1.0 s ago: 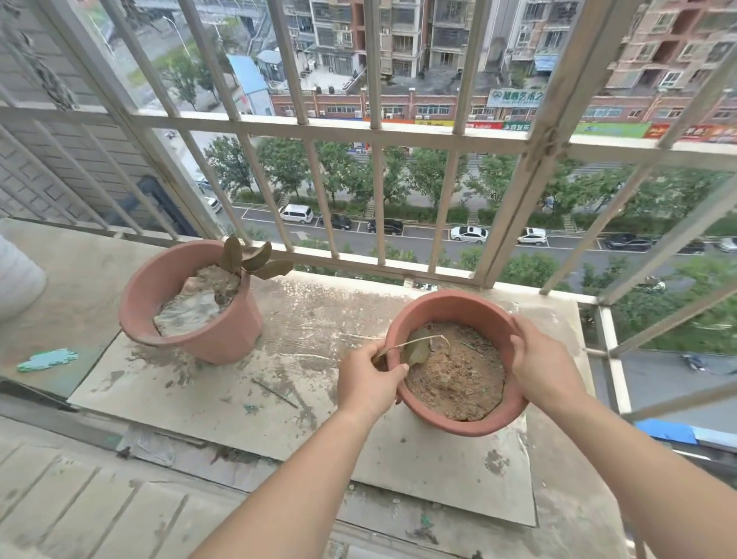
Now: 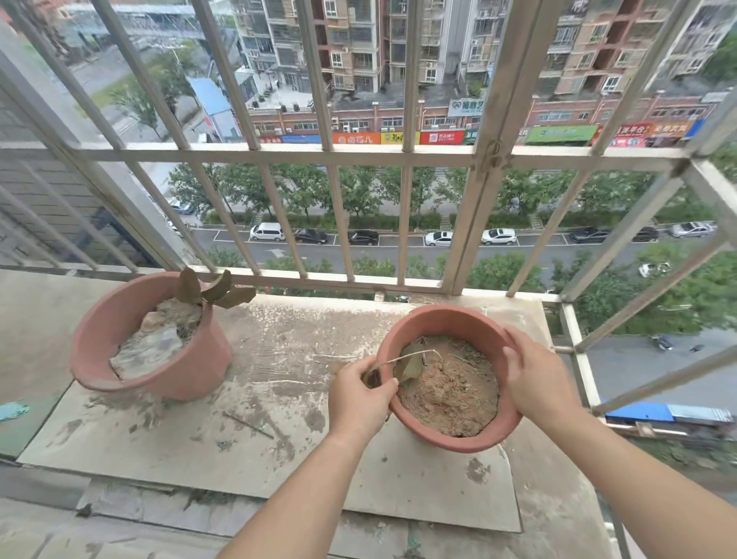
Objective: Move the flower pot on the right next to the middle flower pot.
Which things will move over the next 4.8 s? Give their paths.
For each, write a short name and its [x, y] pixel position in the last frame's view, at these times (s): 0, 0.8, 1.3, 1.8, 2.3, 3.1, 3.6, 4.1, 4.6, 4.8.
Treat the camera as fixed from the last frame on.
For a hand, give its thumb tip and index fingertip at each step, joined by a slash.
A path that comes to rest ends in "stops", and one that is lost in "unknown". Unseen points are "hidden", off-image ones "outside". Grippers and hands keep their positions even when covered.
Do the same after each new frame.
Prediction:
left hand: [399, 378]/[401, 358] [404, 379]/[371, 346] [404, 399]/[347, 365] [400, 390]/[341, 360] [387, 546]/[373, 490] unknown
right hand: [507, 348]/[504, 325] [500, 345]/[503, 329] [507, 343]/[504, 331] [500, 346]/[506, 334] [514, 496]/[504, 473] unknown

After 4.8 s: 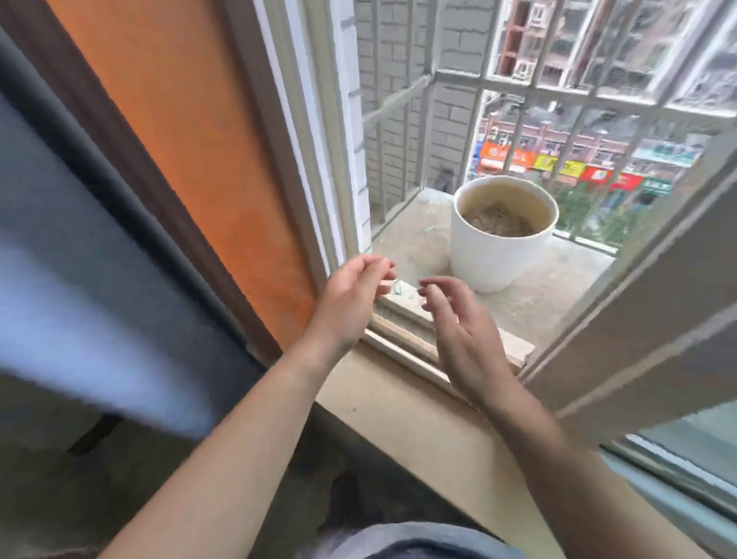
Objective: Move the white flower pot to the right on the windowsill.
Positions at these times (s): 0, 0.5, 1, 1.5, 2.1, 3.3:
left hand: [385, 257]/[400, 264] [461, 190]/[461, 197] [463, 204]/[463, 203] [464, 218]/[449, 202] [464, 218]/[456, 199] [470, 199]/[454, 190]
right hand: [427, 285]/[415, 284] [496, 212]/[505, 226] [508, 235]/[540, 244] [527, 234]/[547, 240] [554, 223]/[555, 226] [549, 217]/[555, 231]

